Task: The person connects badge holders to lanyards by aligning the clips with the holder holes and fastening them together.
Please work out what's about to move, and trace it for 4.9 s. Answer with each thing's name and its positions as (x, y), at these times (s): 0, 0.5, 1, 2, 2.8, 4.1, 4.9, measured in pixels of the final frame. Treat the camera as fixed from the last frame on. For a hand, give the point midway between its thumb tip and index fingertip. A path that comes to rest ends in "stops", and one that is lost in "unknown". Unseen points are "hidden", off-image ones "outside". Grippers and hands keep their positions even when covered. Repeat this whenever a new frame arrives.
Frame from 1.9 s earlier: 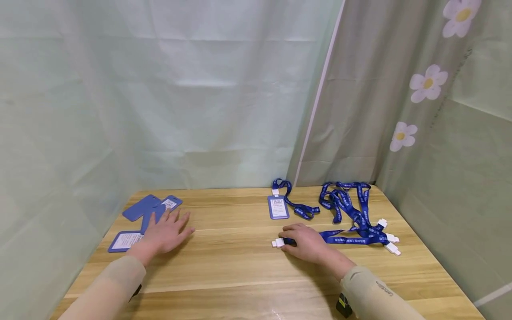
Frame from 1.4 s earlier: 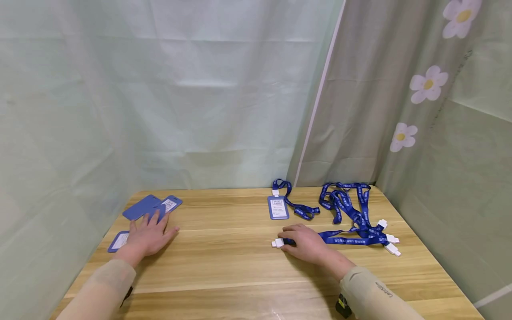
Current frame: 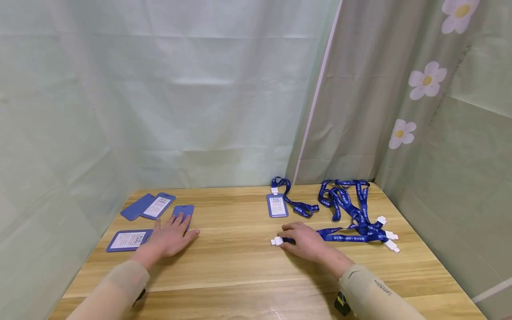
blue badge holder: (182, 215) (204, 215) (223, 215) (224, 215) (227, 217) stops
left hand: (184, 225) (206, 224) (223, 223) (223, 222) (222, 228) (221, 225) (219, 221)

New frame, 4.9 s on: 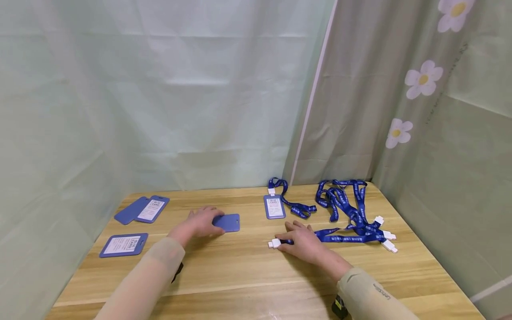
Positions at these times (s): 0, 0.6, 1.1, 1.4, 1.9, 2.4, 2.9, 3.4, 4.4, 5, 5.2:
blue badge holder: (225, 223) (223, 224) (224, 218) (225, 225) (226, 232) (223, 232) (222, 242) (222, 244) (229, 247) (235, 248) (235, 248)
blue lanyard with white clip: hidden hidden (327, 235) (327, 235) (327, 235) (327, 236) (326, 236) (324, 238) (320, 239) stops
left hand: (215, 223) (212, 219) (212, 219) (212, 231) (214, 240) (207, 232) (203, 241) (201, 245) (207, 248) (210, 248) (211, 248)

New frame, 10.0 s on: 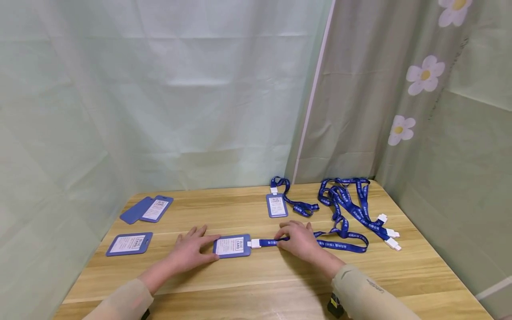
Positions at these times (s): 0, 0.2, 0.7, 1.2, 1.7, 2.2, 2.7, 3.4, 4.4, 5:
blue badge holder: (232, 246) (222, 246) (206, 240) (224, 233) (225, 232) (226, 233) (224, 232) (232, 220) (244, 211) (249, 206)
blue lanyard with white clip: (314, 239) (304, 240) (279, 239) (273, 239) (283, 244) (284, 250) (283, 250) (271, 222) (271, 227) (277, 216)
left hand: (210, 247) (200, 247) (187, 248) (204, 239) (206, 252) (209, 256) (212, 257) (230, 240) (241, 232) (247, 225)
right hand: (268, 243) (269, 243) (271, 241) (262, 239) (284, 250) (286, 263) (283, 271) (268, 241) (273, 244) (279, 231)

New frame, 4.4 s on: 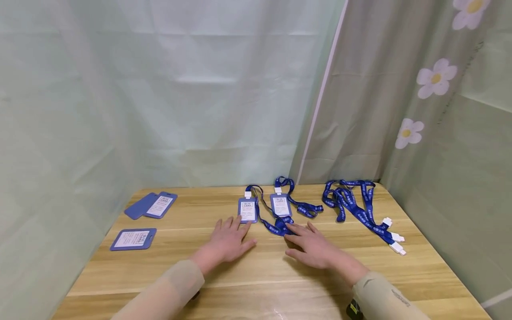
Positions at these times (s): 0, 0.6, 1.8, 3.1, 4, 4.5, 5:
blue lanyard with white clip: (275, 228) (281, 217) (282, 221) stops
right hand: (277, 244) (283, 231) (288, 229) (357, 220) (390, 235) (387, 237) (387, 233)

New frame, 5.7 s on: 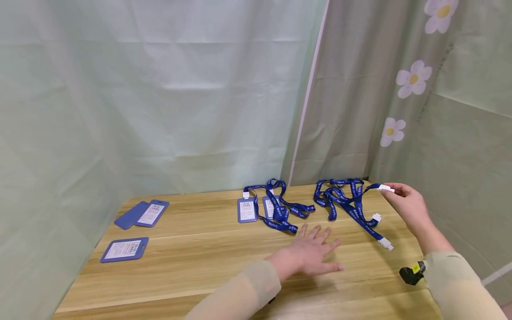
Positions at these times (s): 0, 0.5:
blue lanyard with white clip: (346, 201) (344, 188)
left hand: (335, 253) (322, 232)
right hand: (375, 188) (379, 155)

